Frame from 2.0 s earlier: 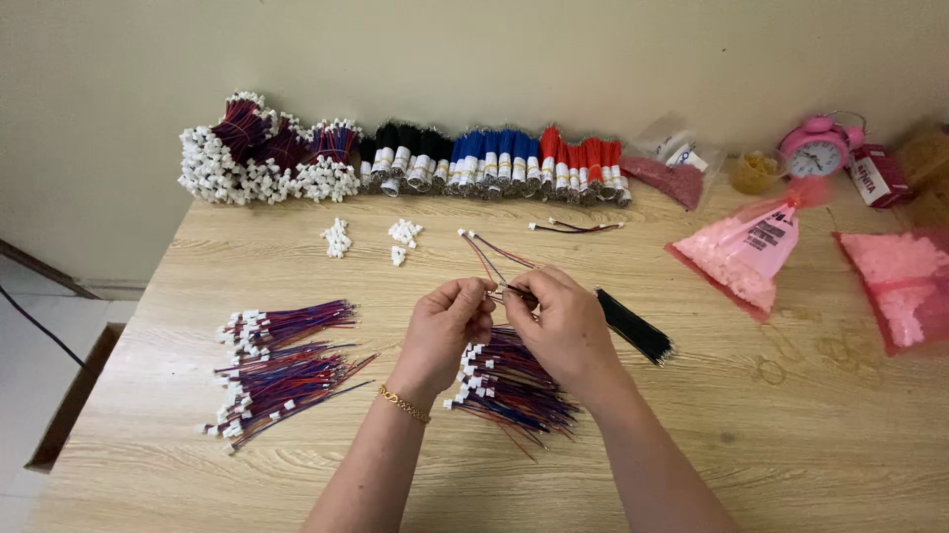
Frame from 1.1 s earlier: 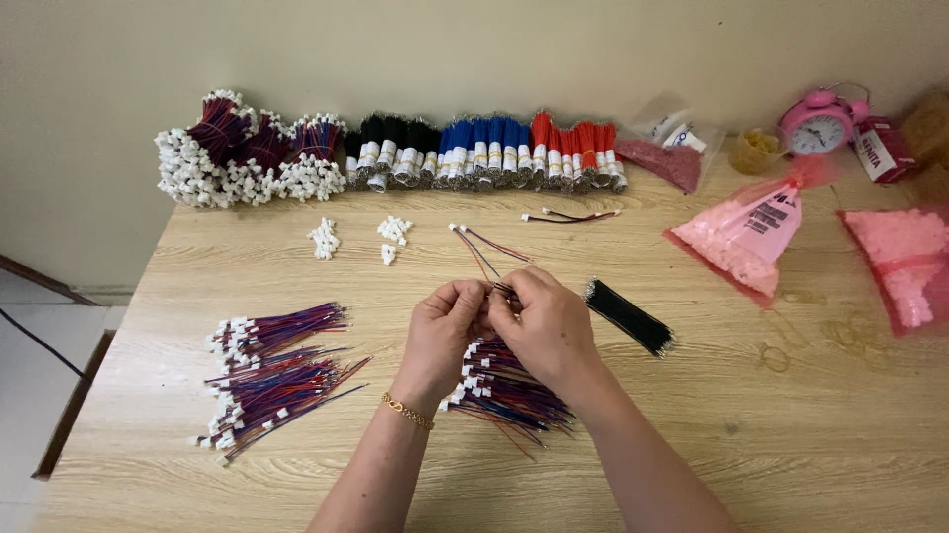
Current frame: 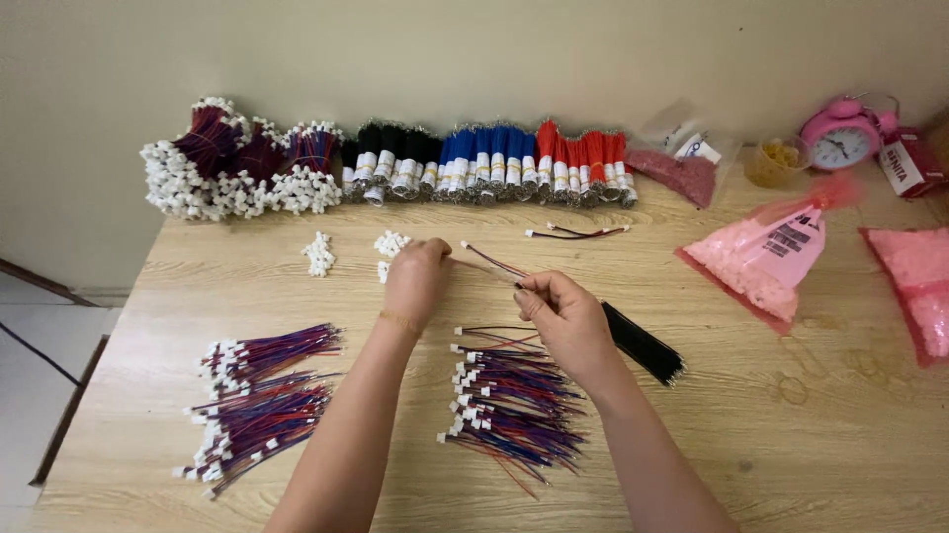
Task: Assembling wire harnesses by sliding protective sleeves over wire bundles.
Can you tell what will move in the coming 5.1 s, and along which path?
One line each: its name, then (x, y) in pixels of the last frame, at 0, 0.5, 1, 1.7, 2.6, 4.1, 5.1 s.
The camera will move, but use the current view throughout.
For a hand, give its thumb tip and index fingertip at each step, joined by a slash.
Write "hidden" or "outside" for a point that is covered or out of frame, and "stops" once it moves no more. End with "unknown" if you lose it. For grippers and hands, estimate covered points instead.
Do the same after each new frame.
few black wires: (522, 287) (498, 322) (499, 331) (513, 329) (514, 318) (520, 294) (513, 336)
wire harness with white connector: (474, 266) (484, 337) (486, 344) (482, 340) (490, 331) hidden hidden
wire harness with white connector: (494, 261) (494, 261) (494, 261) (494, 261) (494, 261) (493, 286) (491, 331)
left hand: (450, 263)/(447, 255) (482, 320)/(486, 315) (482, 325)/(487, 321) (470, 323)/(479, 312) (477, 322)/(484, 311) (477, 281)/(482, 274) (470, 315)/(489, 313)
right hand: (520, 294)/(521, 286) (502, 329)/(496, 328) (499, 339)/(492, 337) (497, 332)/(499, 330) (503, 329)/(508, 332) (522, 296)/(516, 298) (502, 339)/(506, 340)

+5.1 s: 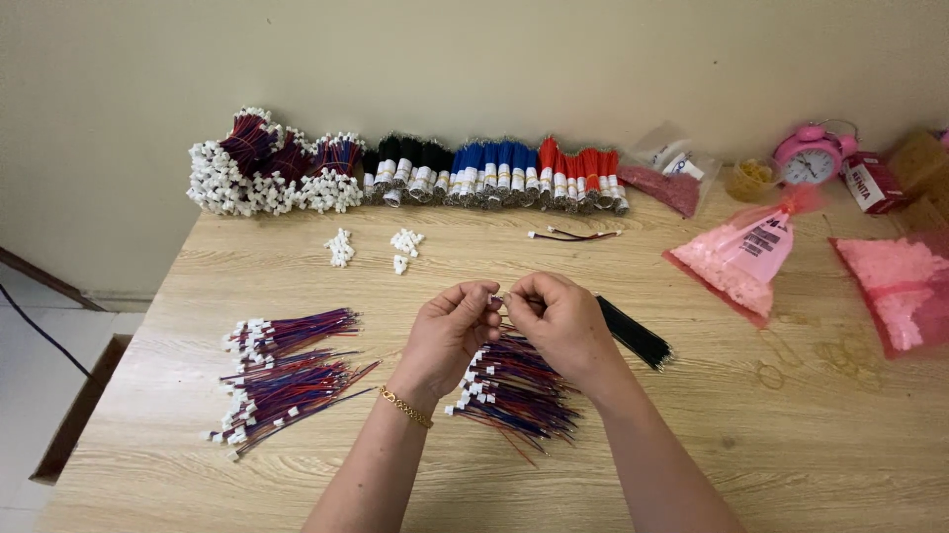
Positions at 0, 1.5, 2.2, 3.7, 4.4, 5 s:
pile of red-blue wires with white connectors: (282, 378) (282, 378) (310, 344) (512, 302) stops
pile of red-blue-black wire harnesses: (512, 388) (500, 393) (498, 396) (353, 383) (268, 355) (268, 355)
left hand: (481, 287)/(496, 288) (461, 414)/(458, 351) (322, 369)/(312, 317) (358, 388)/(373, 364) (463, 325)/(470, 290) (442, 307)/(446, 300)
right hand: (509, 302)/(512, 305) (495, 341)/(501, 345) (485, 375)/(489, 376) (546, 326)/(541, 323) (596, 329)/(598, 327) (569, 306)/(559, 298)

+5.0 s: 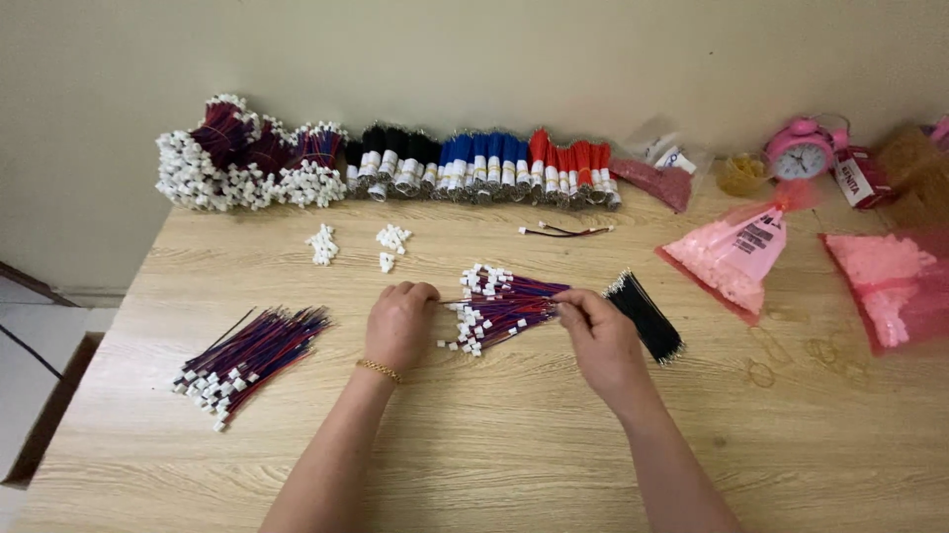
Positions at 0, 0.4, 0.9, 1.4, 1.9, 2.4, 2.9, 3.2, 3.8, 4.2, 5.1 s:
small bunch of black wires: hidden hidden hidden hidden hidden hidden hidden (675, 259) (630, 266) (607, 280) (543, 362)
wire harness with white connector: hidden (449, 301) (460, 305) (476, 323) (481, 332) (508, 386) (503, 409) stops
left hand: (432, 306)/(436, 299) (432, 306)/(433, 302) (447, 315)/(449, 301) (460, 322)/(476, 311) (467, 334)/(479, 323) (470, 382)/(477, 382) (460, 368)/(458, 357) (468, 354)/(470, 342) (573, 389)/(547, 314) (571, 409)/(544, 329) (512, 370)/(510, 378)
right hand: (564, 308)/(554, 299) (513, 321)/(507, 317) (505, 314)/(505, 317) (495, 327)/(494, 332) (492, 332)/(494, 340) (617, 297)/(628, 291) (648, 293)/(652, 299) (679, 273)/(680, 271) (638, 280)/(629, 278) (616, 295)/(602, 289) (548, 364)/(541, 355)

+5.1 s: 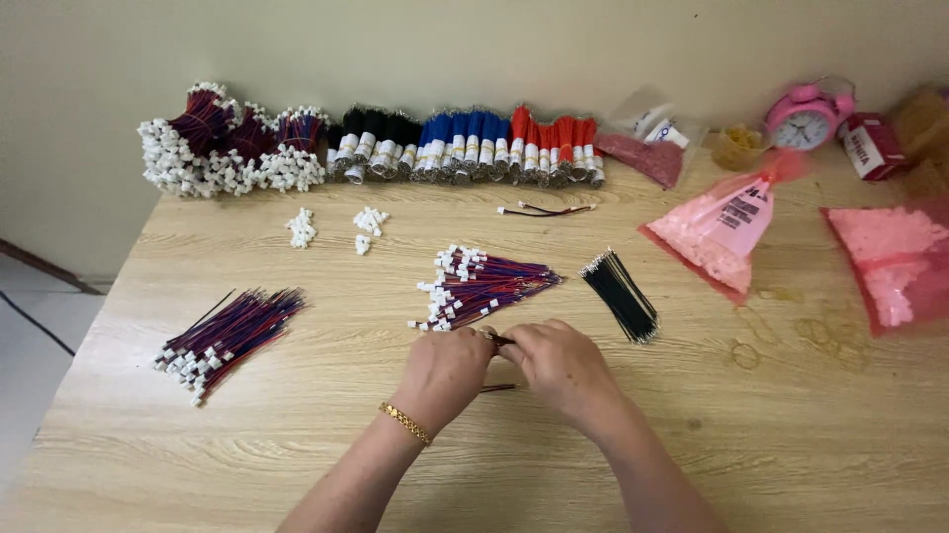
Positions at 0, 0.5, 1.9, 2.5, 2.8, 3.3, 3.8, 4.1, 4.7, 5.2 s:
small bunch of black wires: (501, 342) (535, 324) (527, 305) (533, 290) (516, 281) (466, 274) (470, 278) (471, 280) (473, 288) (469, 290)
wire harness with white connector: hidden hidden hidden hidden (453, 276) (432, 272) (432, 277) (436, 279) (441, 288) (440, 290)
left hand: (478, 351)/(477, 359) (513, 343)/(491, 285) (484, 327)/(484, 312) (486, 305)/(485, 300) (458, 289)/(466, 277) (435, 281)/(441, 273) (438, 280)/(446, 275) (437, 282)/(445, 277) (441, 293)/(447, 285) (442, 292)/(448, 284)
right hand: (505, 344)/(501, 336) (542, 333)/(546, 339) (504, 306)/(506, 302) (515, 286)/(510, 285) (494, 284)/(497, 280) (440, 270)/(448, 270) (450, 279)/(456, 277) (456, 283)/(462, 278) (458, 293)/(464, 290) (456, 293)/(461, 294)

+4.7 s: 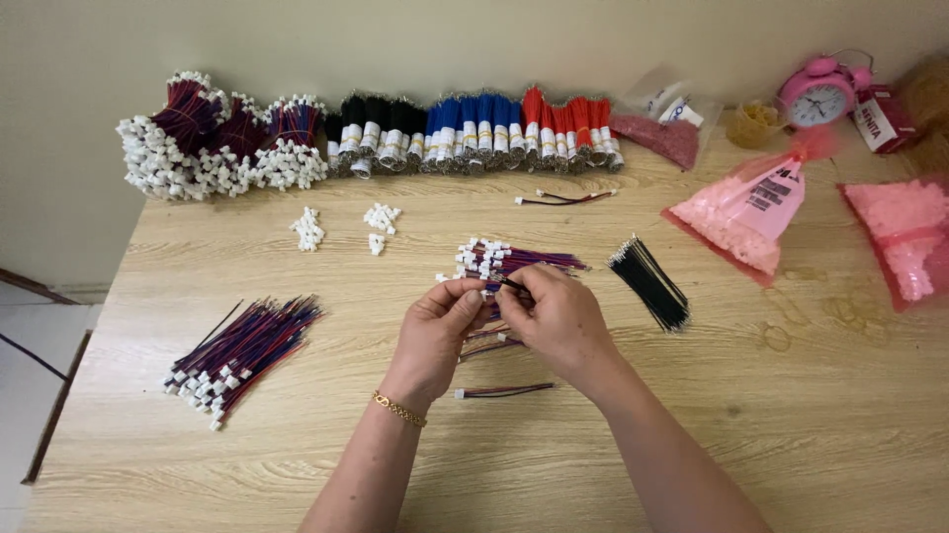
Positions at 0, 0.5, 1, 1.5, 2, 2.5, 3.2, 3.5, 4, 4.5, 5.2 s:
small bunch of black wires: (516, 289) (513, 291) (503, 288) (603, 255) (546, 320) (548, 318) (524, 329) (525, 325) (533, 326) (514, 322) (514, 324)
wire harness with white connector: (489, 293) (489, 295) (488, 299) (518, 393) (524, 423) stops
wire harness with white connector: hidden hidden hidden hidden (514, 344) (510, 341) (486, 334) (486, 331) (479, 332) (488, 329) (490, 330)
left hand: (477, 294)/(481, 285) (478, 293)/(482, 283) (478, 299)/(482, 289) (480, 379)/(487, 374) (505, 343)/(506, 339) (497, 347)/(496, 342) (471, 318)/(482, 310) (476, 322)/(478, 301) (463, 315)/(462, 302) (474, 324)/(470, 309) (476, 327)/(474, 312)
right hand: (502, 295)/(506, 291) (500, 296)/(504, 296) (496, 298)/(499, 296) (594, 261)/(579, 266) (526, 324)/(519, 319) (525, 326)/(521, 318) (511, 333)/(514, 328) (512, 328)/(515, 327) (517, 328)/(520, 323) (501, 326)/(503, 323) (502, 330)/(507, 326)

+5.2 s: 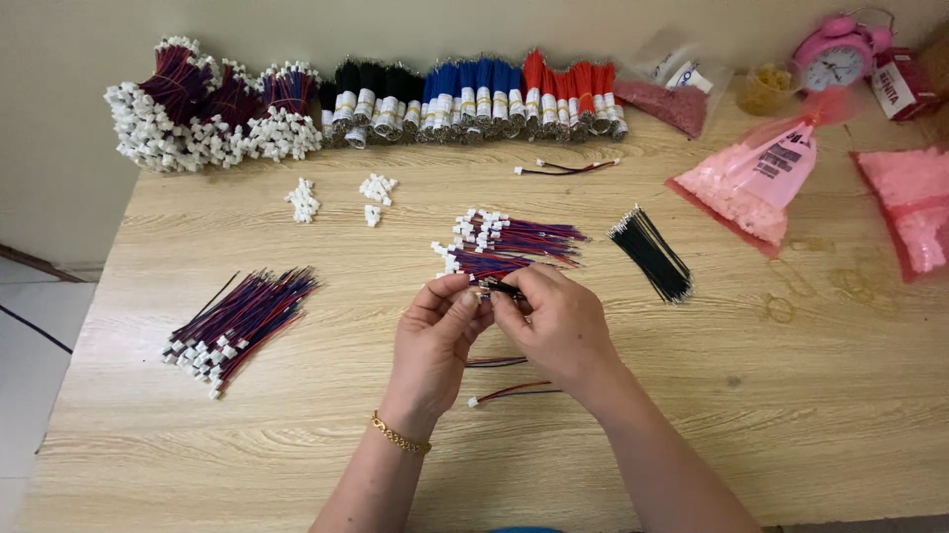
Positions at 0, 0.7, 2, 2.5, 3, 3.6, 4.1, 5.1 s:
small bunch of black wires: (507, 290) (566, 247) (492, 304) (493, 301) (514, 289) (508, 289) (504, 288) (497, 299)
wire harness with white connector: (482, 296) (491, 345) (496, 355) stops
wire harness with white connector: hidden (495, 315) (477, 321) (485, 310) (485, 299) (477, 297) (477, 288) (474, 305)
left hand: (469, 295)/(467, 280) (465, 343)/(462, 329) (459, 319)/(468, 312) (479, 305)/(480, 303) (474, 298)/(481, 289) (465, 299)/(468, 278) (464, 293)/(465, 274) (466, 308)/(469, 295)
right hand: (494, 297)/(501, 292) (550, 251)/(542, 258) (501, 318)/(494, 321) (495, 312)/(491, 313) (492, 294)/(493, 292) (487, 295)/(494, 294) (488, 293)/(490, 291) (484, 305)/(484, 306)

